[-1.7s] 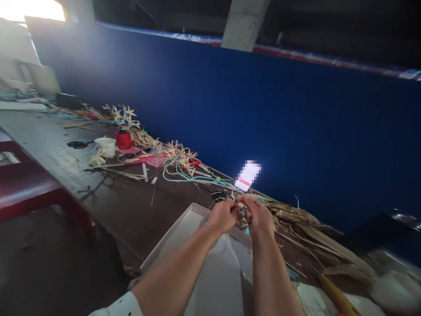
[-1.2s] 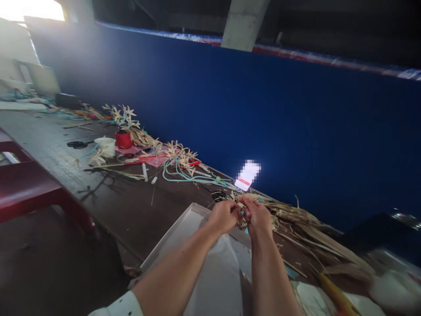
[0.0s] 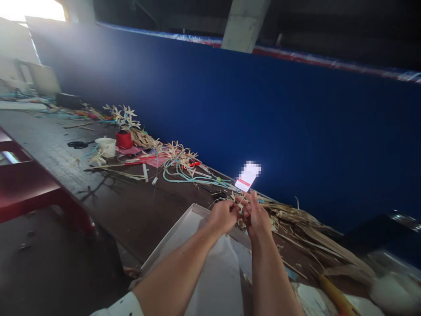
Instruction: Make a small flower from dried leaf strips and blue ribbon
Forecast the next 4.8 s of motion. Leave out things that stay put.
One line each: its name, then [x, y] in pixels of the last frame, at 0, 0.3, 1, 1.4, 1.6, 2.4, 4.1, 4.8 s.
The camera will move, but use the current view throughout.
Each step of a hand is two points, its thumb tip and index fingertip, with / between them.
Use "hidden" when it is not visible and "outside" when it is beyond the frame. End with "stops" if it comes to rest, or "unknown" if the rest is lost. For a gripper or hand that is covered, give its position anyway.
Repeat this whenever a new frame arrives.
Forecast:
left hand: [238, 208]/[239, 212] [238, 204]/[239, 213] [238, 205]/[238, 214] [240, 205]/[241, 214] [240, 202]/[240, 211] [239, 208]/[238, 216] [232, 202]/[233, 208] [238, 208]/[238, 214]
right hand: [251, 193]/[243, 194] [243, 196]/[238, 194] [239, 198]/[237, 199] [241, 197]/[238, 198] [241, 198]/[237, 198] [246, 196]/[243, 200] unknown

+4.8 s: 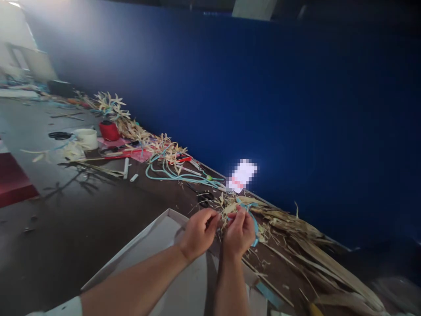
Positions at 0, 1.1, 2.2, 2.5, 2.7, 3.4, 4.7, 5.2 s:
small dried leaf strip: [226, 215] [227, 224] [222, 211] [224, 211] [223, 210] [221, 204] [224, 209] [224, 208]
left hand: [218, 216]/[218, 223] [220, 229]/[220, 234] [216, 212]/[217, 219] [217, 211]/[218, 218] [217, 211]/[218, 218] [218, 208]/[218, 216] [224, 213]/[224, 217] [221, 211]/[221, 211]
right hand: [244, 208]/[237, 207] [243, 208]/[236, 208] [233, 206]/[229, 206] [231, 206]/[228, 205] [229, 206]/[229, 202] [226, 205]/[225, 201] [226, 205]/[227, 207] [244, 202]/[243, 200]

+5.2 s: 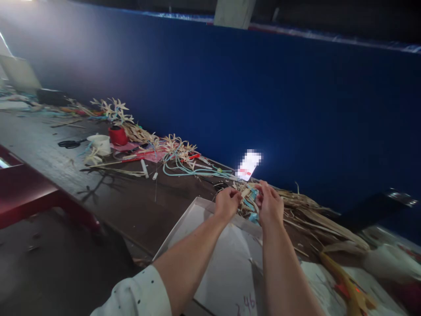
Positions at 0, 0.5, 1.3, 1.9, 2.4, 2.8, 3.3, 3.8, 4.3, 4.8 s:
small dried leaf strip: [242, 191] [242, 189] [237, 186] [241, 186] [220, 200] hidden hidden hidden [241, 215] [241, 209]
left hand: [240, 194]/[240, 195] [239, 193]/[241, 195] [233, 185]/[234, 187] [238, 182]/[239, 184] [214, 204]/[214, 206] [196, 223]/[199, 223] [245, 257]/[245, 260] [248, 261]/[247, 266] [236, 221]/[237, 221] [236, 211]/[238, 214]
right hand: [261, 182]/[258, 182] [276, 194]/[280, 185] [269, 215]/[272, 203] [264, 212]/[267, 201] [274, 212]/[277, 205] [287, 216]/[291, 214] [289, 221]/[294, 215] [287, 219]/[290, 212] [253, 218]/[248, 205] [244, 218]/[239, 214]

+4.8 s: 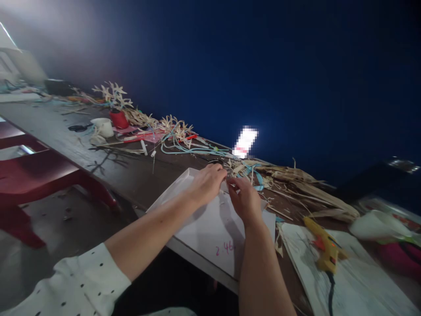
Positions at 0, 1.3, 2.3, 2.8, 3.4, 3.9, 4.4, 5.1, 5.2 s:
small dried leaf strip: [227, 177] hidden [236, 180] [231, 176] [227, 181] [232, 186] [226, 178] [228, 177] [230, 177]
left hand: [221, 178]/[224, 181] [242, 193]/[242, 194] [236, 179]/[233, 179] [223, 171]/[223, 170] [224, 176]/[225, 174] [228, 185]/[230, 185] [225, 179]/[225, 178] [228, 180]/[227, 178] [228, 180]/[228, 178]
right hand: [230, 185]/[226, 183] [272, 175]/[275, 179] [237, 179]/[239, 175] [241, 181]/[243, 179] [227, 192]/[229, 190] [262, 167]/[261, 173] [219, 159]/[216, 158] [216, 153]/[216, 155] [217, 152]/[217, 153]

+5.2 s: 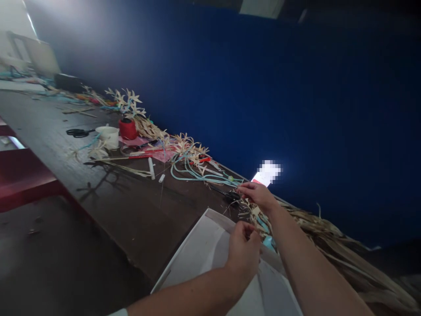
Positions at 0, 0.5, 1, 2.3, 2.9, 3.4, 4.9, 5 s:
small dried leaf strip: [258, 230] [262, 233] [263, 231] [263, 234] [263, 232] [265, 216] [288, 238] [289, 242]
black-handled scissors: [232, 197] [232, 197] [231, 196] [267, 203] [302, 215] [294, 229] [306, 238] [305, 238]
left hand: [256, 234]/[255, 232] [260, 234]/[259, 233] [263, 235]/[262, 234] [264, 237]/[264, 233] [264, 229]/[262, 230] [267, 219]/[266, 219] [291, 241]/[283, 238] [294, 246]/[283, 241]
right hand: [238, 188]/[236, 188] [258, 199]/[259, 197] [231, 203]/[230, 198] [273, 201]/[267, 200] [305, 218]/[299, 209] [289, 230]/[288, 221] [298, 239]/[301, 227] [297, 239]/[300, 226]

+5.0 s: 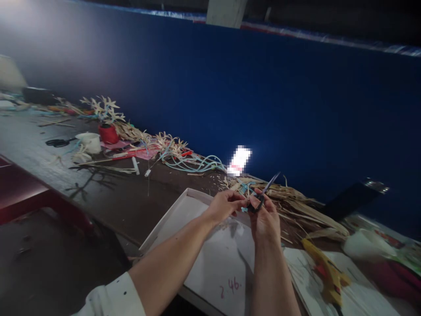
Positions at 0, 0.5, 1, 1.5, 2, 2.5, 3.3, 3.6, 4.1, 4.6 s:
small dried leaf strip: [248, 200] [248, 199] [246, 197] [242, 194] [228, 178] [225, 177] [226, 177] [229, 181] stops
black-handled scissors: [261, 197] [260, 195] [258, 196] [254, 195] [237, 197] [233, 199] [238, 198] [250, 195] [240, 198] [235, 199]
left hand: [249, 201]/[245, 201] [250, 200]/[245, 202] [250, 197]/[243, 201] [241, 192]/[239, 195] [227, 178]/[225, 179] [225, 177]/[224, 178] [226, 177]/[224, 178] [229, 181]/[228, 181] stops
right hand: [251, 196]/[257, 189] [250, 197]/[256, 189] [249, 197]/[255, 189] [245, 197]/[250, 189] [239, 200]/[232, 196] [233, 204]/[228, 197] [235, 202]/[234, 194] [242, 198]/[245, 189] [235, 200]/[236, 193] [232, 204]/[231, 196]

